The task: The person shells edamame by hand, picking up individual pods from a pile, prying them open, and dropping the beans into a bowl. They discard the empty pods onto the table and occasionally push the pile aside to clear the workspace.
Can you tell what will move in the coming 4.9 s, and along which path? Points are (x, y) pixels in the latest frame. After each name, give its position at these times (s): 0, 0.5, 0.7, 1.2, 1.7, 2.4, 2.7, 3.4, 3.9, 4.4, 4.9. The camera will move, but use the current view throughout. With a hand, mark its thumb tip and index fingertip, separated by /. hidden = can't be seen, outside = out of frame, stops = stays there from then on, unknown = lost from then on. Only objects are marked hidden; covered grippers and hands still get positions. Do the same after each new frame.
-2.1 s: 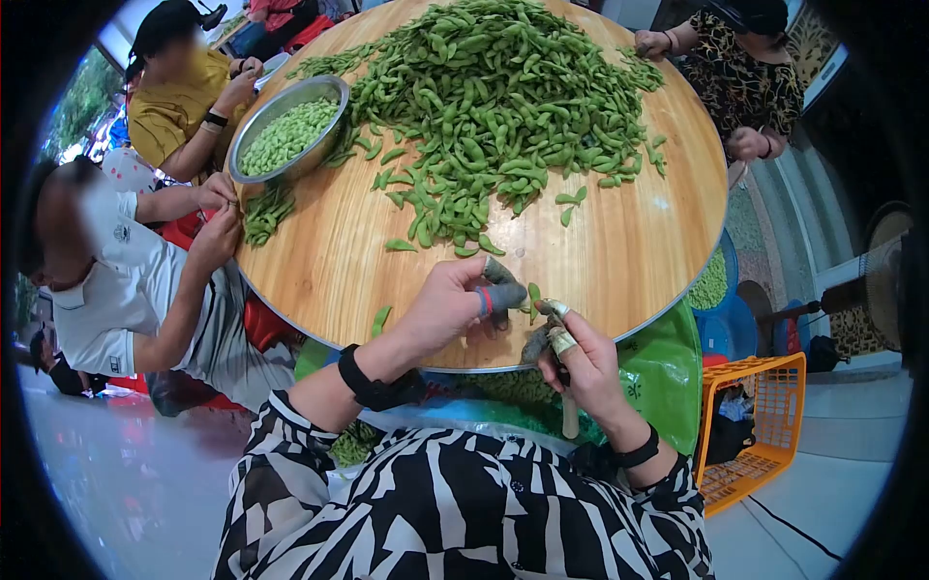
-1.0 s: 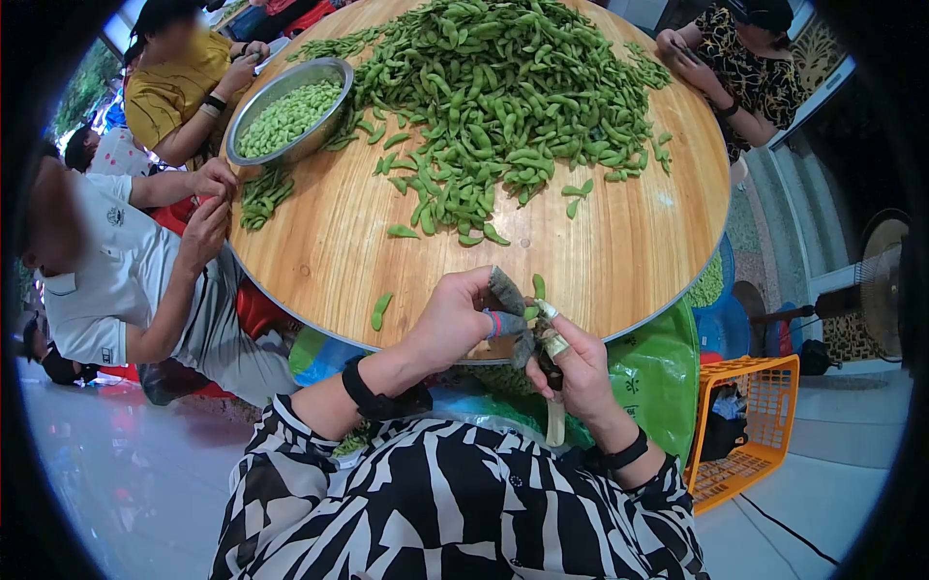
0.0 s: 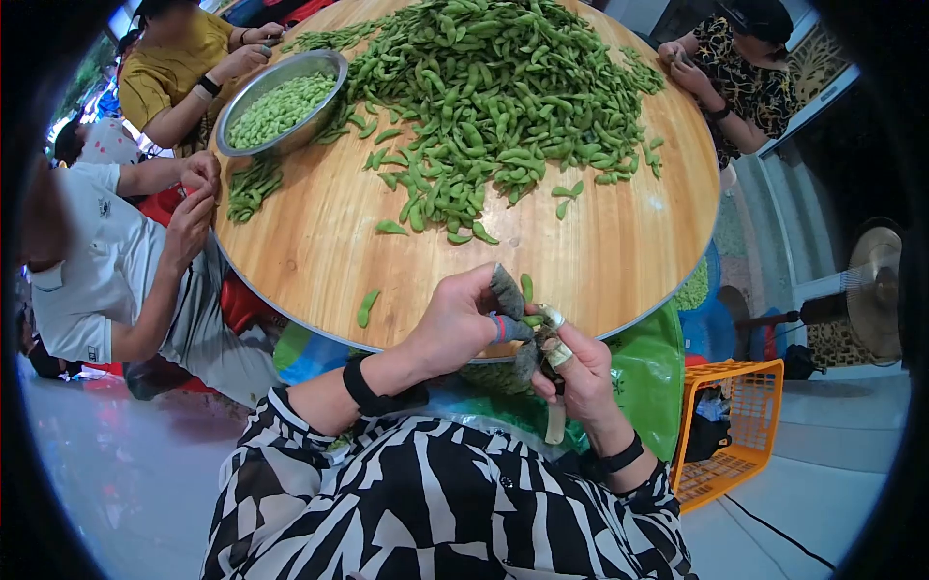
small knife with pale handle: (555, 394) (559, 403) (565, 400) (553, 396) (565, 354) (571, 393) (580, 392) (557, 394) (560, 393) (569, 414) (567, 408)
green edamame pod: (533, 320) (535, 342) (543, 319) (538, 310) (531, 325) hidden hidden hidden hidden hidden hidden
green edamame pod: (527, 287) (527, 287) (527, 287) (527, 287) (527, 287) (528, 302) (548, 276) (547, 305) (540, 318) (541, 330) (548, 315)
left hand: (526, 327)/(517, 305) (525, 331)/(524, 315) (532, 333)/(528, 314) (525, 310)/(523, 302) (508, 339)/(524, 321) (508, 304)/(517, 287) (532, 278)/(539, 273) (530, 306)/(542, 299) (520, 309)/(542, 305) (515, 343)/(527, 323) (541, 310)/(534, 314)
right hand: (551, 341)/(528, 309) (550, 352)/(521, 328) (561, 332)/(535, 306) (547, 333)/(528, 307) (535, 342)/(547, 324) (563, 348)/(548, 354) (586, 337)/(562, 326) (564, 334)/(543, 295) (559, 335)/(534, 305) (558, 342)/(530, 316) (562, 338)/(537, 305)

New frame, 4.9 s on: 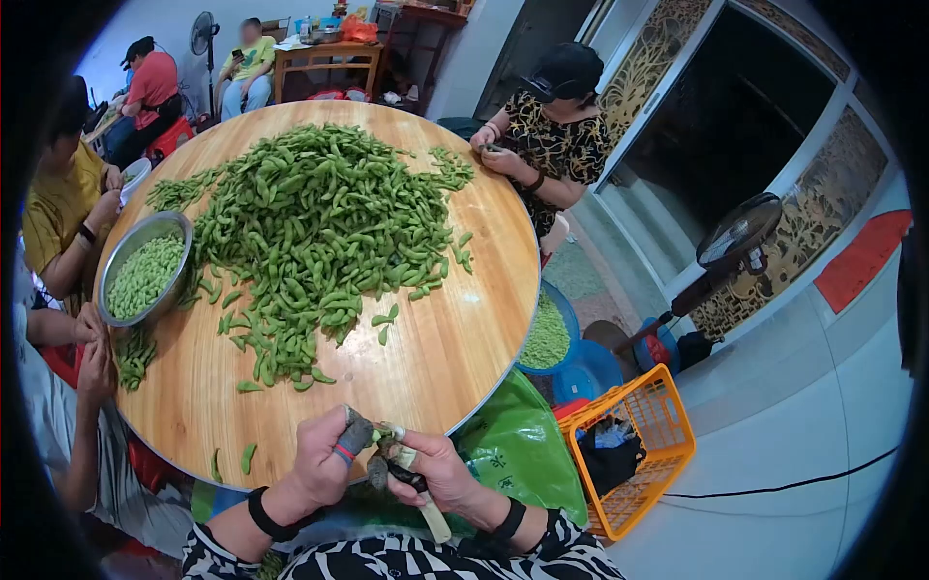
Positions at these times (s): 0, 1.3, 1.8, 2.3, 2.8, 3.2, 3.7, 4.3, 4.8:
small knife with pale handle: (424, 500) (438, 497) (441, 492) (434, 495) (431, 497) (428, 499) (424, 495) (403, 492) (405, 493)
left hand: (367, 434)/(364, 438) (264, 446)/(258, 440) (337, 486)/(346, 465) (255, 395)/(249, 387) (230, 409)/(231, 401) (223, 400)/(227, 389) (240, 391)/(238, 381) (352, 436)/(350, 423) (357, 438)/(344, 419)
right hand: (395, 449)/(370, 428) (407, 473)/(386, 452) (411, 460)/(393, 441) (403, 467)/(383, 448) unknown

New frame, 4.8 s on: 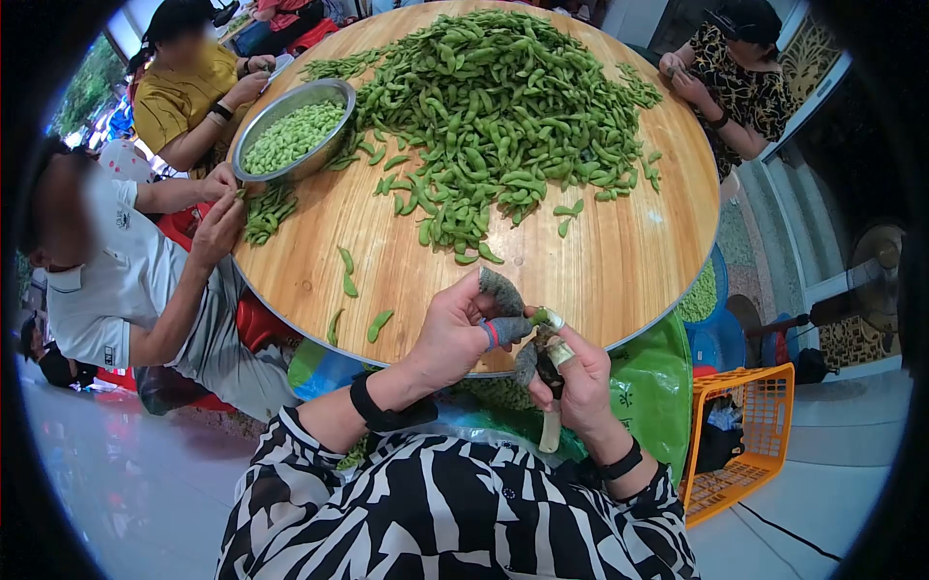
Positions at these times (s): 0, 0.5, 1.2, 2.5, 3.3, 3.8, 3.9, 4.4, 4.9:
small knife with pale handle: (553, 403) (564, 414) (561, 403) (573, 401) (554, 410) hidden hidden hidden (555, 398)
green edamame pod: (539, 316) (546, 336) (546, 316) (545, 370) hidden hidden hidden hidden hidden
handful of edamame pods: (463, 222) (463, 222) (463, 222) (463, 222) (463, 222) (478, 220) (482, 225) (454, 256) (434, 247)
left hand: (523, 327)/(515, 302) (524, 331)/(517, 311) (527, 316)/(529, 312) (530, 373)/(540, 347) (290, 343)/(289, 333) (525, 178)/(525, 170) (530, 175)/(530, 170) (437, 239)/(457, 226) (513, 311)/(525, 306)
right hand: (554, 343)/(527, 313) (565, 346)/(530, 322) (563, 341)/(539, 313) (550, 384)/(554, 370) (547, 419)/(543, 403) (543, 405)/(543, 390) (546, 406)/(544, 390) (541, 399)/(528, 378) (564, 335)/(541, 303)

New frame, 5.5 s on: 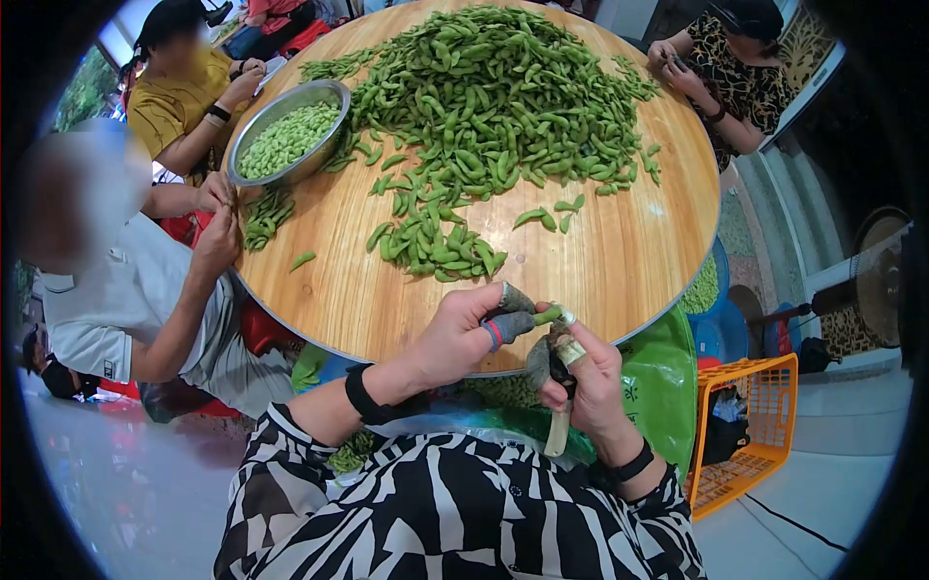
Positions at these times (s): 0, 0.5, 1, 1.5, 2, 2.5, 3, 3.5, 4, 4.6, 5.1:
small knife with pale handle: (562, 406) (571, 415) (572, 422) (588, 360) (573, 376) (582, 377) (557, 396) (577, 411) (556, 404) (552, 407) (563, 411)
green edamame pod: (546, 315) (554, 326) (558, 323) (554, 334) (557, 354) (553, 347) (502, 389) hidden hidden hidden hidden
green edamame pod: hidden hidden hidden hidden hidden hidden hidden hidden (528, 300) (536, 318) (541, 332)
left hand: (530, 324)/(542, 314) (535, 324)/(554, 322) (539, 343)/(551, 322) (533, 349)/(540, 346) (528, 385)/(532, 372) (531, 360)/(533, 367) (477, 396)/(474, 385) (445, 260)/(453, 249) (520, 323)/(516, 297) (522, 335)/(522, 311) (524, 342)/(519, 325)
right hand: (567, 339)/(537, 307) (576, 340)/(544, 317) (577, 342)/(546, 313) (558, 345)/(575, 318) (560, 370)/(569, 351) (560, 371)/(567, 357) (540, 404)/(539, 391) (567, 366)/(550, 362) (554, 342)/(531, 311) (550, 344)/(530, 307) (552, 351)/(528, 322)

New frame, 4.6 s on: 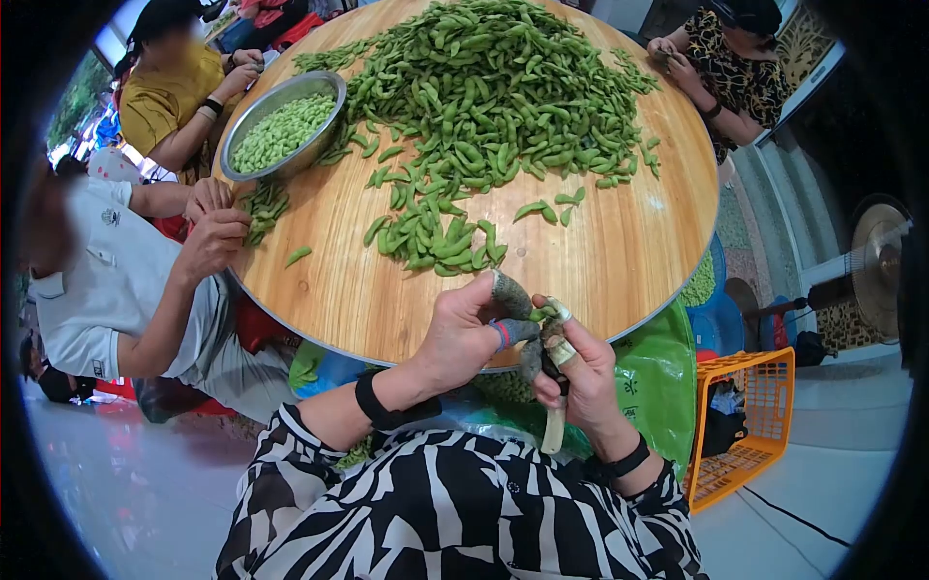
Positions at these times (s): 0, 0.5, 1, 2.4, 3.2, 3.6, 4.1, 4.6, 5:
small knife with pale handle: (557, 403) (569, 406) (576, 419) (582, 411) (606, 375) (600, 386) (596, 384) (570, 406) (562, 400)
green edamame pod: (540, 313) (545, 327) (551, 328) (555, 353) (575, 373) (569, 378) (555, 392) hidden hidden
left hand: (526, 330)/(526, 306) (529, 338)/(523, 320) (534, 343)/(534, 321) (551, 359)/(551, 354) (565, 378)/(578, 372) (556, 379)/(581, 369) (539, 392)/(557, 381) (419, 298)/(421, 285) (440, 265)/(442, 247)
right hand: (555, 340)/(534, 302) (558, 346)/(532, 317) (574, 348)/(543, 321) (568, 350)/(557, 355) (585, 380)/(592, 376) (582, 391)/(590, 382) (576, 391)/(574, 379) (568, 351)/(545, 342) (559, 340)/(531, 321)

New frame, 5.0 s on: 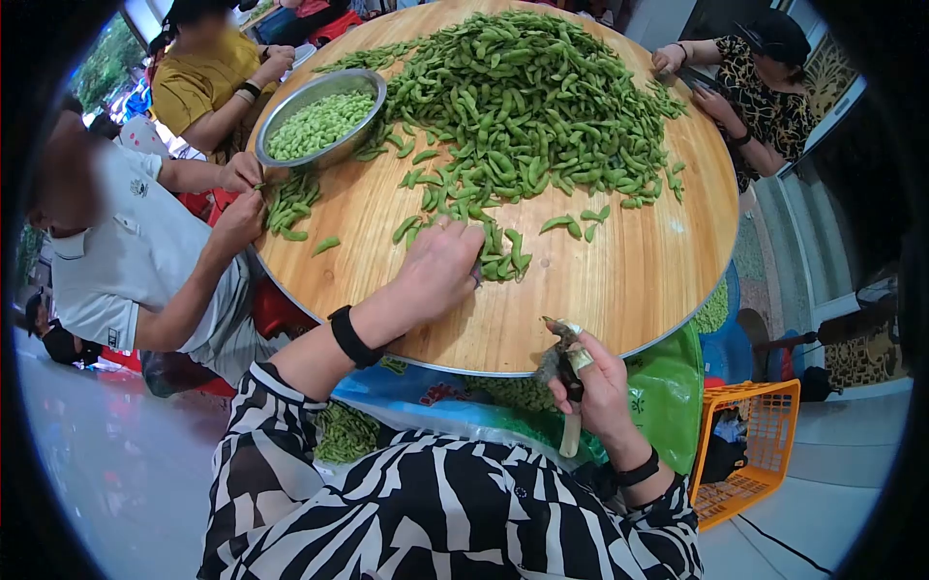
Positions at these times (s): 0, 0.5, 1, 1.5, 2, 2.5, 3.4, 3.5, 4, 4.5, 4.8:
small knife with pale handle: (573, 407) (560, 402) (557, 404) (566, 406) (568, 412) (564, 407) (574, 391) (578, 391) (578, 407) (598, 422) (582, 424)
green edamame pod: hidden (517, 276) (541, 308) (551, 320) (553, 316) (559, 303) (551, 345) (551, 349) (550, 352) (552, 341) (559, 345)
left hand: (467, 268)/(470, 251) (496, 295)/(497, 280) (529, 329)/(523, 306) (531, 335)/(526, 314) (533, 329)/(541, 306) (535, 311)/(540, 308) (536, 350)/(551, 336) (535, 355)/(548, 341) (551, 368)/(563, 341) (545, 360)/(553, 342) (547, 354)/(555, 339)
right hand: (575, 349)/(550, 329) (560, 338)/(534, 313) (560, 340)/(537, 308) (566, 339)/(540, 316) (572, 335)/(547, 311) (572, 328)/(550, 314) (564, 352)/(564, 336) (564, 355)/(563, 339) (569, 363)/(567, 358) (597, 371)/(577, 351) (583, 371)/(562, 337)

